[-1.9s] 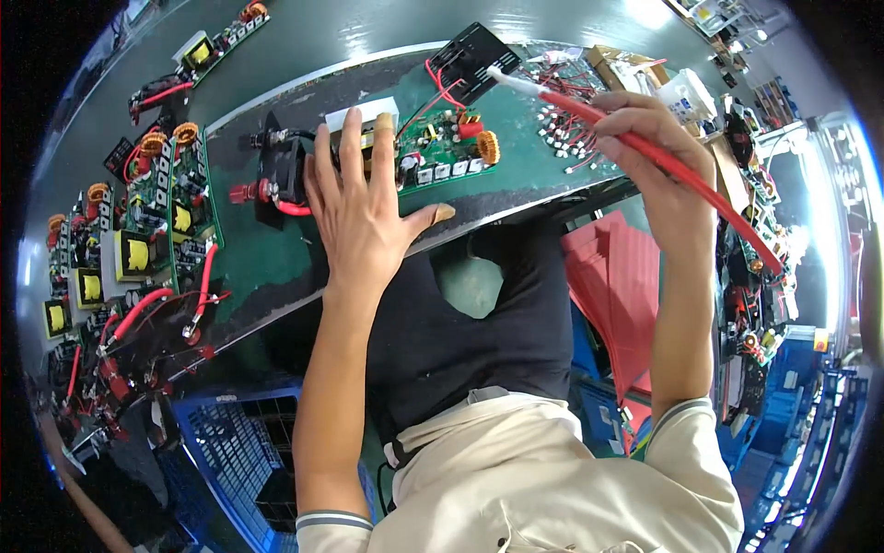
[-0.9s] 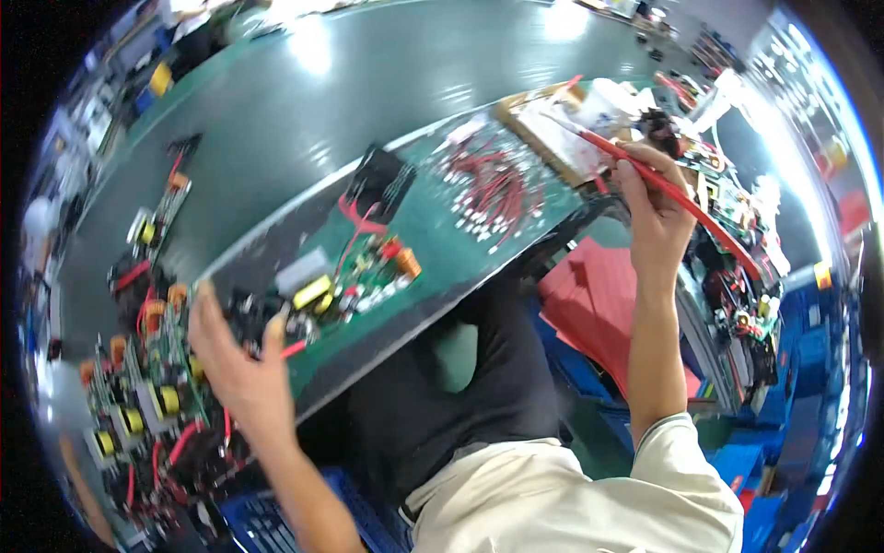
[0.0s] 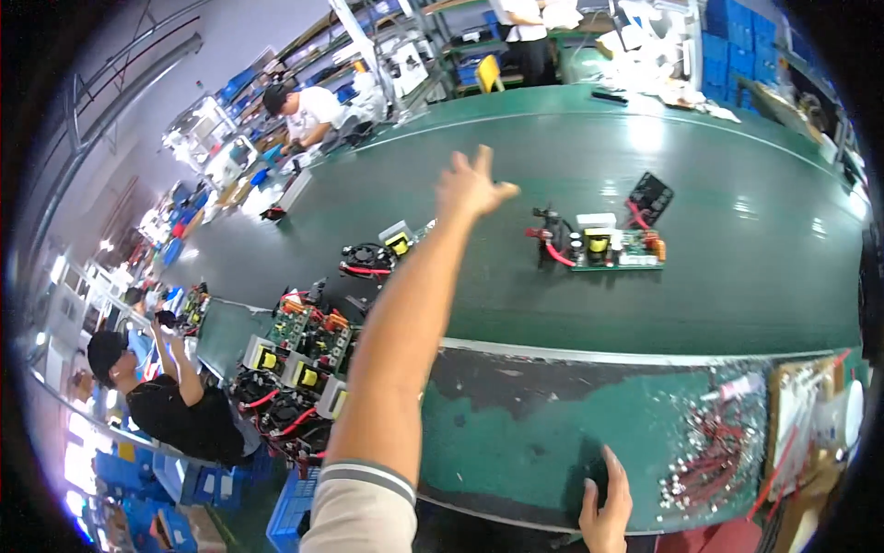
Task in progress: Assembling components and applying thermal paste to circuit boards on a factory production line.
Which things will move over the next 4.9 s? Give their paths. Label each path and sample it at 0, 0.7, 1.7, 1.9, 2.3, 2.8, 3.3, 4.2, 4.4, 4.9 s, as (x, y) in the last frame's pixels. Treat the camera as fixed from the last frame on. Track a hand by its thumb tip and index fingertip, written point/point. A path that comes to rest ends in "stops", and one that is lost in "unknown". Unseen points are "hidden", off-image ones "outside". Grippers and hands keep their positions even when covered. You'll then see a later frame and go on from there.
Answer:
green circuit board with fan and socket panel: (396, 246) (379, 244) (558, 442) stops
left hand: (506, 196)/(472, 154) (335, 238)/(319, 223) (566, 366)/(603, 327) (575, 360)/(597, 316) (527, 399)/(529, 342) (567, 378)/(568, 360) (569, 390)/(586, 378) (559, 393)/(566, 383) (566, 394)/(574, 386) (576, 390)/(583, 381)
right hand: (596, 482)/(607, 454) (585, 475)/(596, 452) (652, 528)/(653, 513) (626, 491)/(627, 476) (621, 360)/(618, 353) (594, 388)/(588, 385) (592, 390)/(585, 395) (607, 384)/(607, 379) (599, 395)/(599, 384) (596, 391)/(592, 385)

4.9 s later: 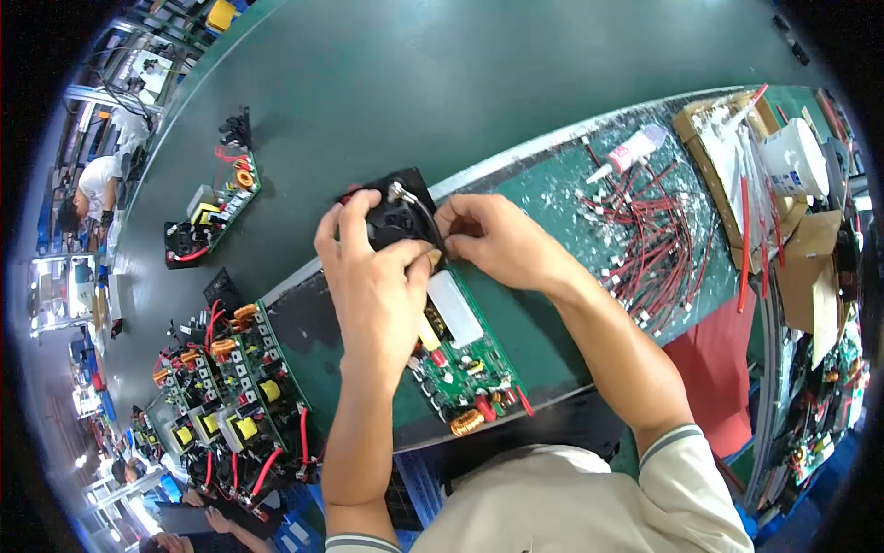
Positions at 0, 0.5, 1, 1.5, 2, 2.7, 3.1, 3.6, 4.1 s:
left hand: (420, 259)/(421, 245) (405, 263)/(406, 250) (408, 258)/(407, 247) (409, 261)/(409, 249) (432, 302)/(430, 187) (424, 306)/(420, 234) (419, 300)/(420, 229) (417, 296)/(415, 231) (419, 298)/(414, 236)
right hand: (452, 243)/(443, 238) (458, 238)/(445, 236) (458, 248)/(453, 231) (459, 251)/(456, 232) (451, 243)/(444, 235) (445, 252)/(433, 250) (435, 244)/(427, 243) stops

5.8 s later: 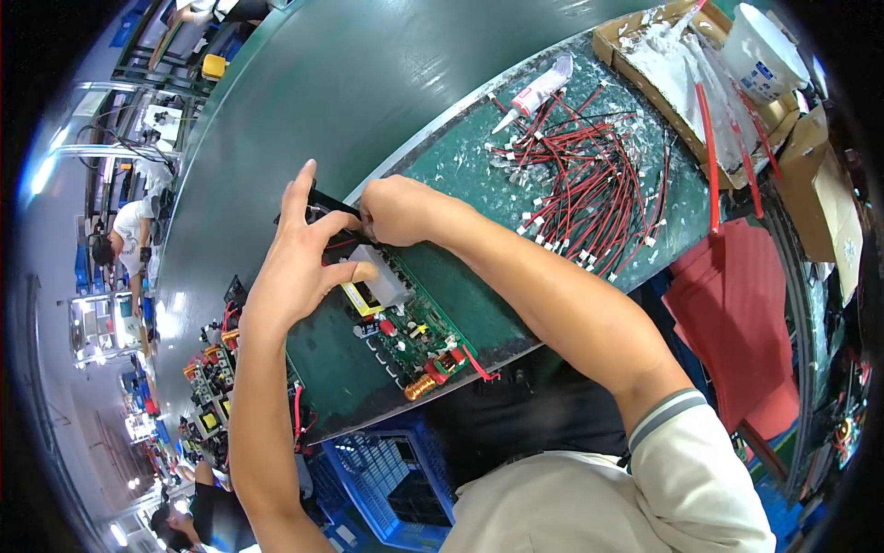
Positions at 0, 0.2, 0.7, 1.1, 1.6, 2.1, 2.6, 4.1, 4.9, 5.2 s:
green circuit board with fan and socket panel: (373, 289) (372, 291) (376, 286) (384, 285) (383, 293) (371, 295) (375, 291) (374, 294) (379, 293) (364, 309)
white and pink glue tube: (539, 91) (539, 91) (539, 91) (539, 91) (496, 97) (457, 219) (434, 241) (423, 233) (525, 102) (534, 85)
left hand: (361, 275)/(352, 221) (360, 276)/(352, 224) (360, 274)/(353, 223) (380, 264)/(355, 205) (386, 271)/(363, 220) (383, 293)/(355, 212) (378, 291)/(353, 234) (375, 296)/(358, 233) (377, 279)/(354, 228) (331, 287)/(296, 256)
right hand: (377, 233)/(374, 226) (375, 234)/(374, 223) (367, 228)/(371, 217) (545, 65)/(570, 64) (493, 32)/(477, 55) (459, 197)/(449, 193) (435, 221)/(425, 217) (428, 220)/(419, 215) (538, 84)/(537, 80) (551, 109)/(568, 72)

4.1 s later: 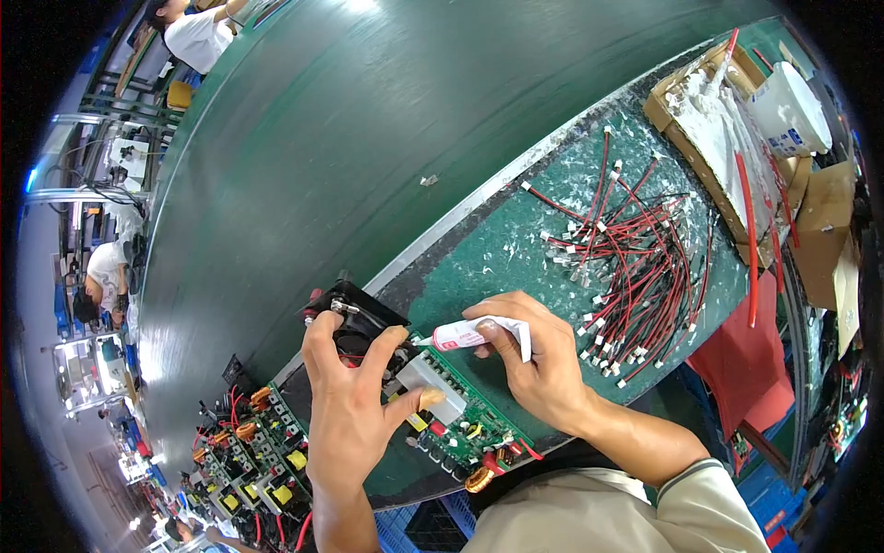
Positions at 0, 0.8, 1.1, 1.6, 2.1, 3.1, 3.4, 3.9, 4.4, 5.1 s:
green circuit board with fan and socket panel: (423, 398) (426, 388) (404, 394) (399, 400) stops
white and pink glue tube: (475, 333) (590, 185) (603, 163) stops
red and black wire with white connectors: hidden hidden hidden hidden hidden (601, 288) (679, 188) (693, 117) (743, 169) (469, 331)
left hand: (421, 395)/(396, 333) (422, 379)/(390, 327) (365, 385)/(316, 352) (487, 494)/(483, 482) (509, 485)/(510, 475) (530, 463)/(523, 456) (542, 423)/(528, 411) (536, 383)/(524, 371) (466, 383)/(457, 349) (421, 389)/(414, 354)
right hand: (484, 323)/(471, 314) (607, 166)/(597, 153) (625, 203)/(645, 159) (549, 442)/(562, 425) (663, 353)/(662, 336) (607, 280)/(604, 273) (697, 155)/(688, 147) (699, 84)/(689, 74) (640, 243)/(653, 240) (453, 364)/(452, 357)

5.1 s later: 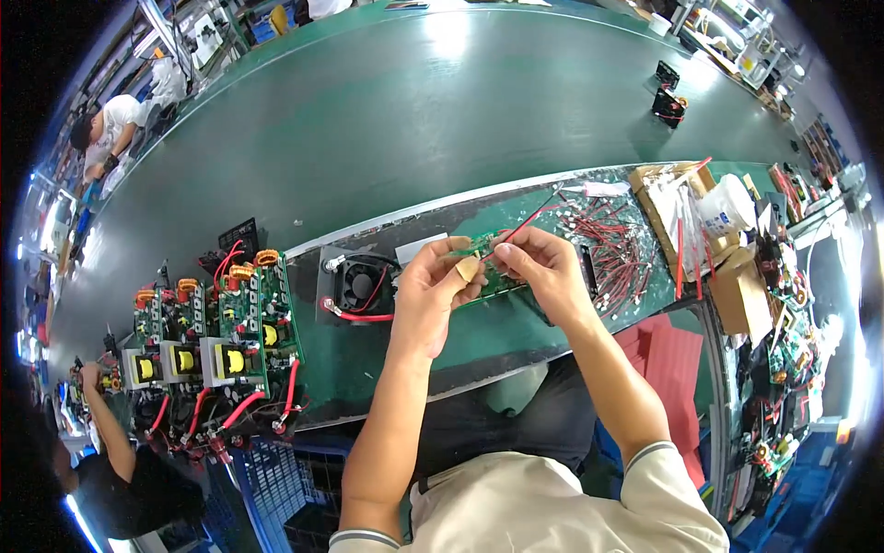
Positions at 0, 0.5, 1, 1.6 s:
red and black wire with white connectors: (522, 225) (475, 233) (457, 238) (452, 244)
left hand: (471, 258)/(466, 242) (472, 338)/(471, 292) (471, 332)/(457, 287) (470, 329)/(455, 282)
right hand: (503, 245)/(496, 248) (471, 257)/(473, 249) (459, 262)/(460, 255) (459, 266)/(458, 257)

